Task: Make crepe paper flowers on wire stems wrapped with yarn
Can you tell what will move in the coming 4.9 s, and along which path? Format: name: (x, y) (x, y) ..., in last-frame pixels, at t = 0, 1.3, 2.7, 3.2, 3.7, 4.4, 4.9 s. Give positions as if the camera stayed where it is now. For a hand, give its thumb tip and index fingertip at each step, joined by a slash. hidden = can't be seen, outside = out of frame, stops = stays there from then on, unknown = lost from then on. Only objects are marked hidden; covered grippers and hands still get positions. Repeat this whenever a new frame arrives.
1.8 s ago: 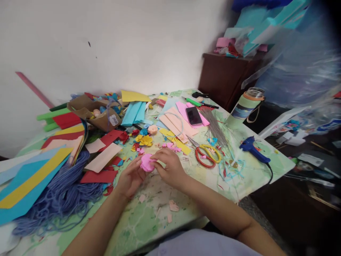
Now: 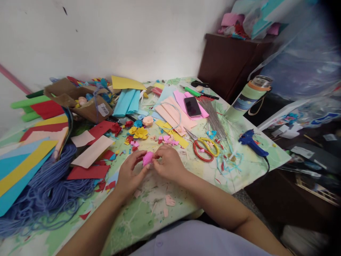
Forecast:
red and yellow handled scissors: (200, 145) (200, 145) (197, 132) (167, 152) (168, 154) stops
pink crepe paper flower: (148, 159) (148, 159) (140, 155) (139, 156) stops
left hand: (149, 164)/(147, 152) (147, 158)/(146, 149) (138, 152)/(133, 144) stops
right hand: (155, 160)/(154, 163) (155, 155)/(154, 158) (197, 137)/(201, 124) (172, 158)/(164, 148) (173, 160)/(164, 152) stops

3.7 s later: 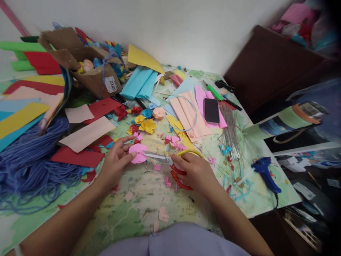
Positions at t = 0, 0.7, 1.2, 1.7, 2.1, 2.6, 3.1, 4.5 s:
red and yellow handled scissors: (175, 162) (174, 162) (173, 163) (173, 164) (179, 158) (213, 151) hidden (254, 192)
pink crepe paper flower: (139, 153) (139, 154) (139, 155) (140, 154) (140, 153) (141, 154) (146, 157) (138, 147)
left hand: (138, 152)/(135, 136) (139, 152)/(137, 138) (140, 152)/(137, 138) (140, 152)/(137, 138) (140, 151)/(136, 137) (140, 153)/(134, 138) (145, 153)/(139, 140) (138, 145)/(129, 128)
right hand: (177, 169)/(170, 157) (176, 170)/(169, 157) (176, 171)/(169, 158) (175, 172)/(169, 157) (181, 164)/(178, 150) (211, 155)/(208, 145) unknown

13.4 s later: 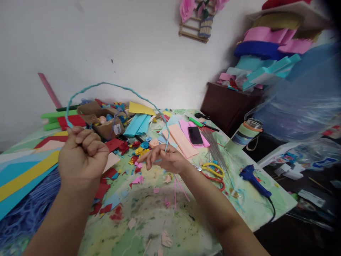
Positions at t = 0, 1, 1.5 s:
light blue wrapped wire stem: (120, 86) (110, 107) (128, 83)
right hand: (166, 153)/(155, 161) (185, 127)/(184, 131) (187, 122)/(184, 130)

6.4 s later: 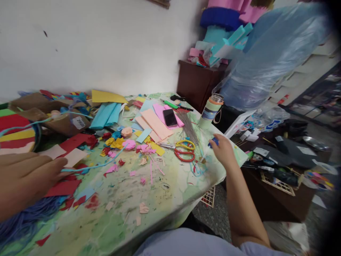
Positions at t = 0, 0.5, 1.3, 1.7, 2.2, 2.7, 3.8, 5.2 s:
light blue wrapped wire stem: (71, 141) outside (43, 175) (73, 178) (72, 189) (86, 194) (117, 168) (106, 168)
blue hot glue gun: (214, 143) (216, 143) (183, 163) (146, 159) (144, 151) (136, 163) (140, 166) (132, 173)
right hand: (211, 141)/(212, 136) (220, 151)/(220, 143) (173, 162)/(179, 157) (143, 168)/(149, 164) (138, 161)/(146, 157) (130, 174)/(138, 167) (134, 180)/(140, 177) (139, 181)/(140, 172)

